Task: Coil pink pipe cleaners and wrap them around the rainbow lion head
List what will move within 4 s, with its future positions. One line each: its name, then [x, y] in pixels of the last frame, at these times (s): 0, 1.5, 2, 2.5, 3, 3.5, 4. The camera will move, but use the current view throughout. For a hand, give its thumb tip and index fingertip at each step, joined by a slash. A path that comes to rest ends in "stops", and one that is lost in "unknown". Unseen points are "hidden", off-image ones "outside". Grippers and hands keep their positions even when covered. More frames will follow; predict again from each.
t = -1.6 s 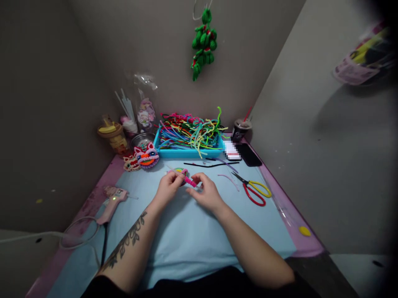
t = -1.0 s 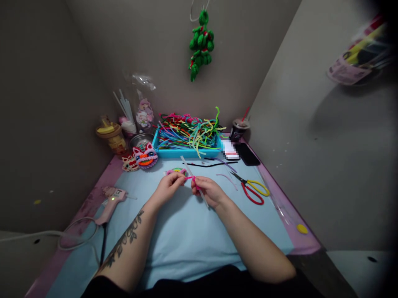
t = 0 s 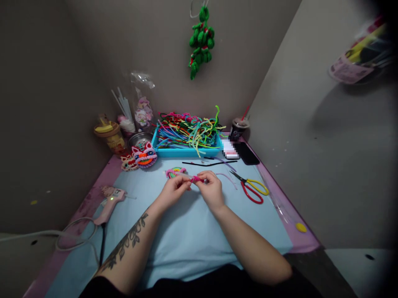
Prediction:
coiled pink pipe cleaner: [196, 179] [194, 180] [192, 178] [195, 179] [193, 180] [190, 190] [191, 181]
thin translucent stick: [196, 179] [196, 182] [195, 178] [193, 178] [193, 180] [194, 195] [191, 180]
right hand: [195, 179]/[198, 182] [195, 180]/[194, 185] [193, 179]/[194, 182] [194, 180]/[196, 182] [194, 181]/[194, 184] [187, 184]/[184, 191] [191, 179]/[190, 183]

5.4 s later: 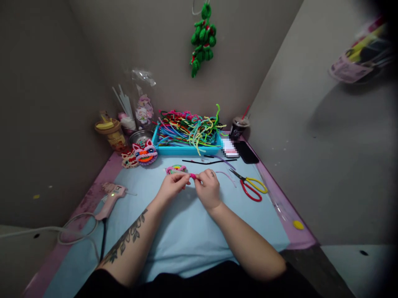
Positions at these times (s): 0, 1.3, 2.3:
left hand: [190, 177]/[192, 181] [185, 177]/[185, 184] [184, 174]/[183, 173]
right hand: [199, 177]/[197, 183] [190, 182]/[189, 185] [190, 180]/[188, 174]

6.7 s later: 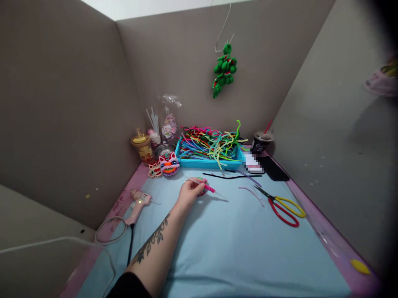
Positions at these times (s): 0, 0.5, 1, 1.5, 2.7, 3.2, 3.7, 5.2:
coiled pink pipe cleaner: [208, 187] [209, 187] [208, 186] [210, 187] [179, 170] [214, 187] [214, 186] [216, 183]
thin translucent stick: [209, 189] [210, 188] [209, 190] [206, 189] [206, 192] [237, 189] stops
left hand: [207, 183]/[204, 183] [207, 182]/[203, 182] [204, 180]/[201, 181] [207, 182]/[206, 182] [185, 170]/[183, 170] [209, 190]/[211, 186] [208, 186]/[208, 185] [207, 184]/[208, 185]

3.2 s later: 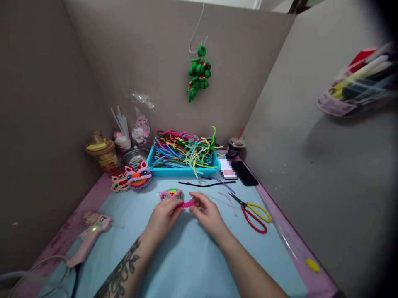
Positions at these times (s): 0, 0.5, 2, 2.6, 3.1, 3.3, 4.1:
coiled pink pipe cleaner: [188, 204] [188, 202] [190, 199] [188, 202] [172, 209] [168, 210] [171, 207]
left hand: [183, 207]/[185, 203] [182, 204]/[182, 201] [180, 202]/[182, 202] [180, 203]/[183, 200] [165, 216]/[168, 189] [164, 218]/[167, 188] [162, 210]/[168, 199]
right hand: [193, 205]/[191, 194] [195, 202]/[194, 200] [197, 203]/[198, 201] [197, 202]/[196, 201] [182, 209]/[178, 208] [175, 212]/[172, 213] [181, 208]/[179, 206]

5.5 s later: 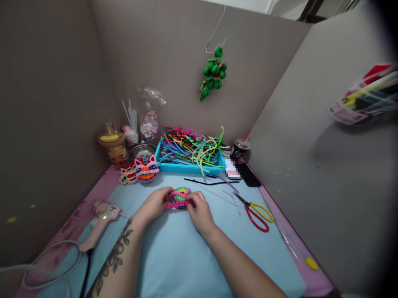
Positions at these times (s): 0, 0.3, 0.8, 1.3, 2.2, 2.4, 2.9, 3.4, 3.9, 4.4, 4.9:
coiled pink pipe cleaner: [178, 204] [183, 202] [184, 204] [183, 201] [183, 194] [183, 194] [184, 194] [189, 203] [184, 195] stops
long bent pink pipe cleaner: hidden hidden hidden hidden hidden hidden hidden hidden [187, 132] [184, 130] [191, 118]
left hand: [168, 203]/[175, 194] [172, 198]/[176, 197] [178, 208]/[177, 211] [178, 204]/[174, 209] [176, 196]/[173, 202] [176, 195]/[172, 201] [178, 196]/[173, 202] [186, 204]/[189, 201] [183, 199]/[188, 193] [181, 199]/[187, 194] [181, 200]/[187, 198]
right hand: [190, 205]/[185, 202] [196, 202]/[191, 200] [193, 205]/[191, 205] [193, 202]/[191, 202] [194, 195]/[191, 196] [193, 194]/[191, 195] [191, 199]/[190, 195] [189, 204]/[187, 204] [194, 158]/[193, 158] [193, 126]/[191, 127] [198, 116]/[198, 116]

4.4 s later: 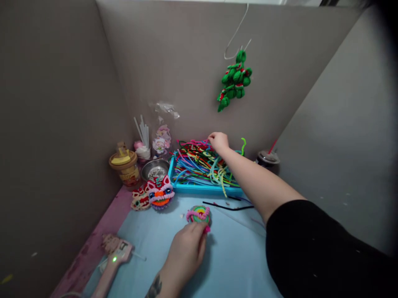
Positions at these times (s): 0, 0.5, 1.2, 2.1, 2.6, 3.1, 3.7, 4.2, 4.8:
coiled pink pipe cleaner: [207, 229] [209, 230] [206, 230] [204, 229] [199, 225] [200, 225] [200, 227] [198, 226] [182, 231]
long bent pink pipe cleaner: [200, 143] [211, 132] [212, 124] [221, 167] [214, 174] [194, 165] [189, 170] [185, 163] [186, 202]
left hand: [204, 235]/[211, 227] [205, 237]/[212, 232] [199, 235]/[210, 224] [199, 234]/[208, 223] [197, 229]/[204, 219] [198, 230]/[204, 218] [199, 231]/[205, 219] [198, 228]/[203, 218] [190, 209]/[189, 209]
right hand: [210, 138]/[208, 139] [218, 128]/[218, 128] [222, 124]/[226, 118] [216, 149]/[214, 148] [220, 147]/[220, 143] [214, 159]/[216, 155] [207, 163]/[199, 162] [198, 157]/[196, 159] [198, 206]/[191, 199]

